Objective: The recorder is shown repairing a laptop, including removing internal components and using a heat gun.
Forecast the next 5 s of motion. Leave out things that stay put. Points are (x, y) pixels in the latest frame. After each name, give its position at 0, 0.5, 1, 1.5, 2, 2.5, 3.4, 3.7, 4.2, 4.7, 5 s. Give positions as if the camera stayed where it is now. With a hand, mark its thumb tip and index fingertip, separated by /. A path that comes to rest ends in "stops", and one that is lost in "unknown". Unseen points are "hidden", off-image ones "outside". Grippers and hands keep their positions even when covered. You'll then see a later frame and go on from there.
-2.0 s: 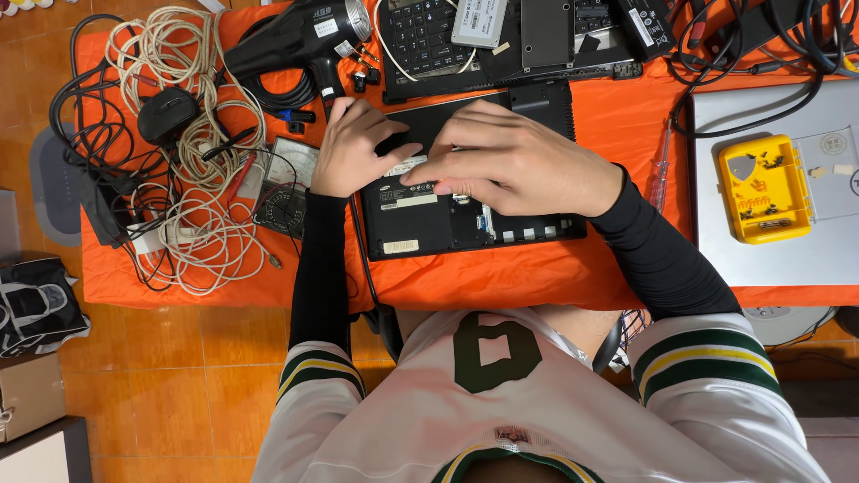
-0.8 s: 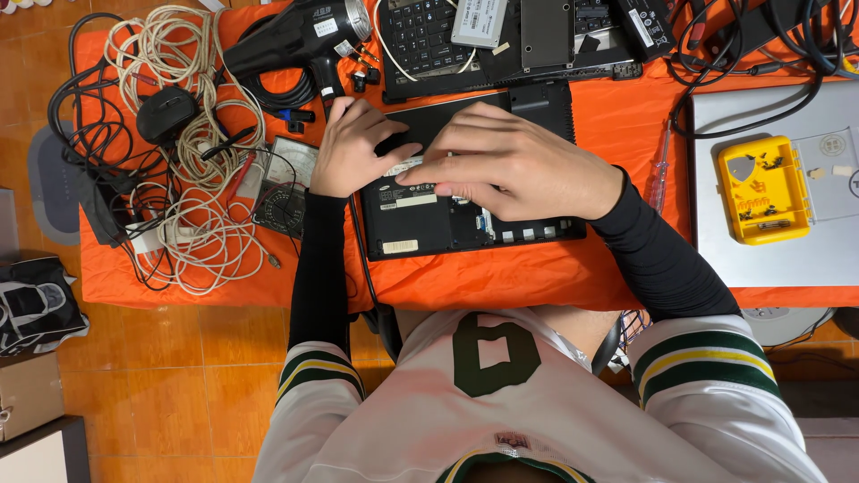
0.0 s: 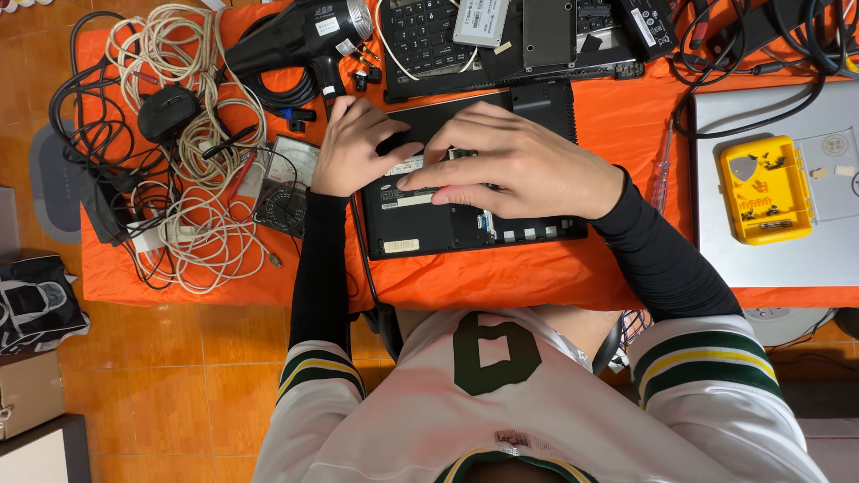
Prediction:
left hand: (417, 150)/(401, 130) (418, 150)/(402, 130) (419, 150)/(404, 131) (421, 150)/(405, 131) (421, 163)/(402, 143) (416, 157)/(435, 152) (423, 143)/(406, 122) stops
right hand: (440, 210)/(409, 185) (443, 211)/(413, 186) (444, 209)/(413, 185) (446, 209)/(418, 189) (444, 219)/(418, 201) (452, 225)/(422, 214) (433, 200)/(403, 182) (430, 195)/(403, 178) (436, 196)/(405, 177) (442, 197)/(409, 177) (443, 201)/(410, 178)

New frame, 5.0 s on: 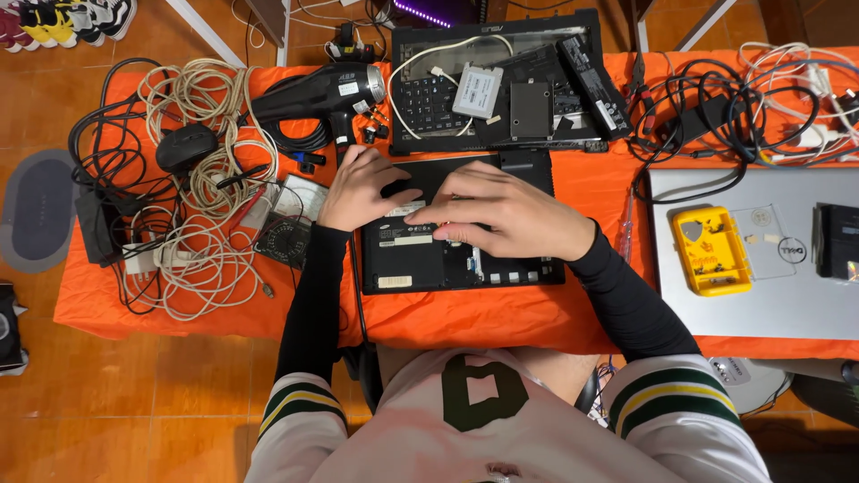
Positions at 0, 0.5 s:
yellow-handled screwdriver: (443, 225) (454, 211)
right hand: (441, 245)/(415, 222) (449, 224)/(433, 202)

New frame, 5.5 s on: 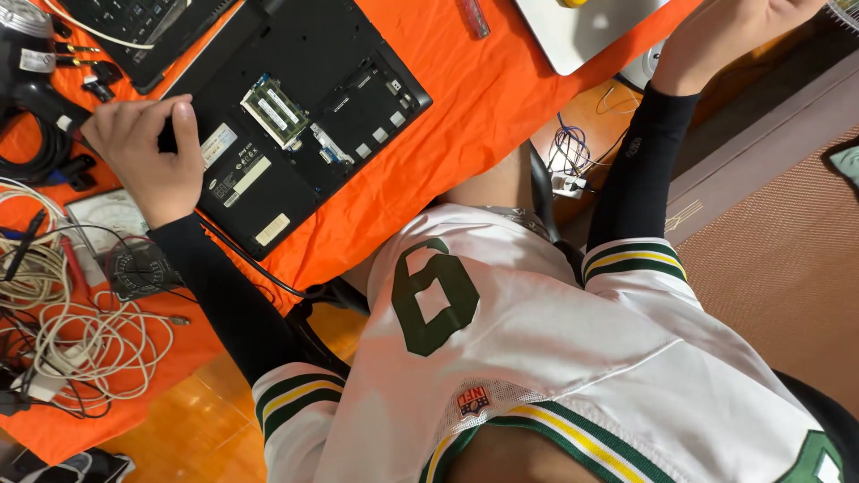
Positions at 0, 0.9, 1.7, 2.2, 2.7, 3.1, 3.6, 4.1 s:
yellow-handled screwdriver: hidden outside (378, 8) (322, 35) stops
silver optical drive: hidden hidden hidden hidden hidden (210, 186) (200, 204) (186, 215)
black Samsung laptop: (285, 118) (285, 118) (285, 118) (285, 118) (285, 118) (269, 88) (284, 76) (286, 79)
left hand: (181, 117)/(188, 115) (137, 172)/(124, 161) (169, 200)/(154, 187) (181, 192)/(175, 190) (200, 182)/(186, 178) (209, 192)/(196, 184) (190, 235)/(145, 208) (238, 249)/(135, 182)

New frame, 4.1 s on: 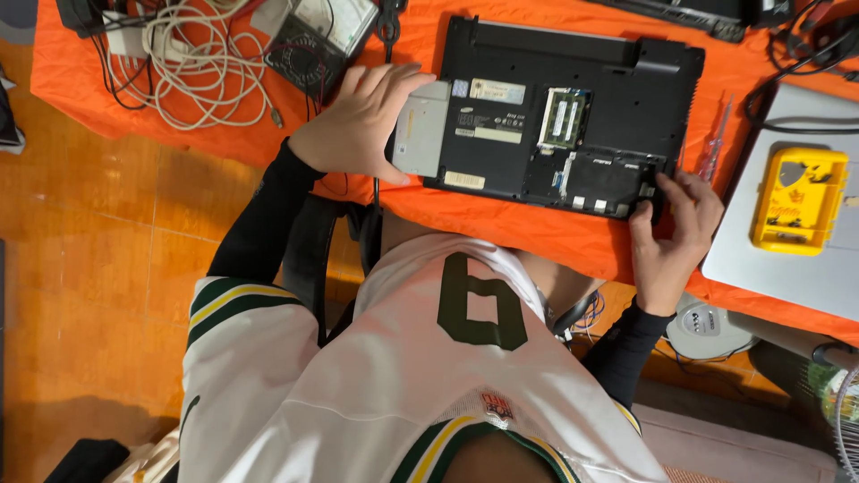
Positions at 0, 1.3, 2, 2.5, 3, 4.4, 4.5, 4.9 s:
silver optical drive: (420, 129) (375, 113) (568, 136) (607, 107) (604, 59) (526, 34) (527, 40) (528, 47)
black Samsung laptop: (561, 121) (559, 145) (562, 184) stops
left hand: (413, 184)/(428, 76) (362, 154)/(328, 81) (517, 154)/(517, 150) (521, 82)/(539, 67) (515, 49)/(552, 21) outside (443, 1)/outside (448, 28)/(556, 22)
right hand: (646, 206)/(661, 185) (644, 217)/(652, 199) (629, 118)/(634, 140) (672, 115)/(660, 91) (645, 108)/(640, 70) (559, 135)/(589, 90) (555, 135)/(589, 88) (548, 133)/(579, 91)

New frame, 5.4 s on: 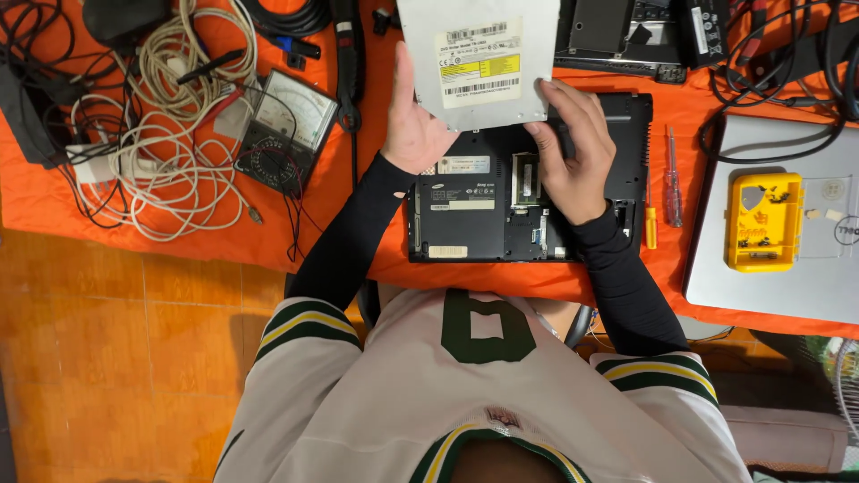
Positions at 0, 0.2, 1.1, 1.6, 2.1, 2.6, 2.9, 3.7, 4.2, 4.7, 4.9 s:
silver optical drive: (479, 56) (488, 49) (496, 68) (476, 68) (480, 62) (482, 62) (483, 65) (477, 74) (471, 77) stops
left hand: (396, 55)/(468, 36) (404, 52)/(465, 26) (427, 107)/(483, 60) (404, 89)/(466, 54) (403, 76)/(469, 45) (401, 79)/(463, 44) (408, 82)/(471, 52) (404, 88)/(467, 59) (393, 85)/(497, 22) stops
right hand: (526, 123)/(543, 88) (541, 113)/(567, 72) (583, 97)/(556, 71) (564, 99)/(539, 79) (565, 100)/(547, 74) (561, 99)/(541, 79) (562, 103)/(541, 78) (553, 108)/(536, 82) (532, 125)/(528, 90) (517, 141)/(527, 87) (515, 142)/(525, 87)

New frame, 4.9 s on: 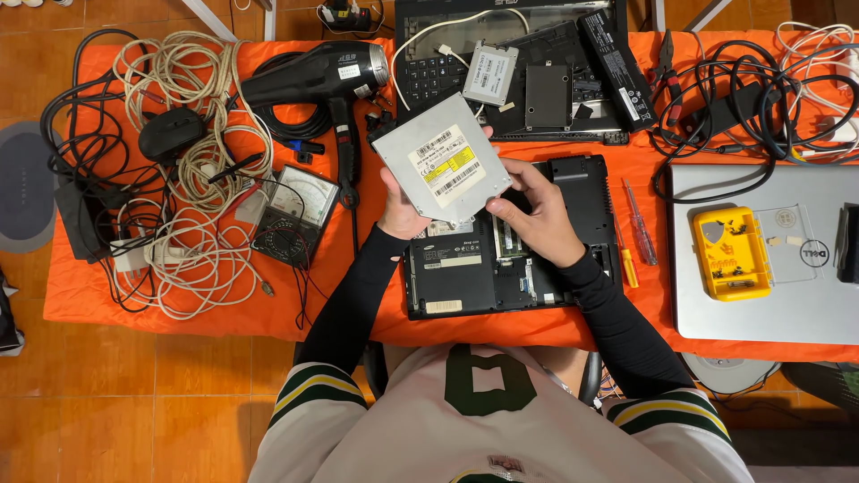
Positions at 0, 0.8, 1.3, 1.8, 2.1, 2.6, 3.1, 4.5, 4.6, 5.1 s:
silver optical drive: (442, 158) (433, 159) (431, 167) stops
left hand: (375, 171)/(460, 118) (367, 150)/(451, 120) (368, 153)/(451, 126) (367, 151)/(452, 129) (365, 153)/(448, 128) (369, 155)/(448, 128) (366, 156)/(446, 127) (367, 156)/(446, 128) (367, 155)/(446, 127) (367, 156)/(433, 135)
right hand: (488, 207)/(491, 164) (481, 205)/(485, 171) (477, 210)/(481, 176) stops

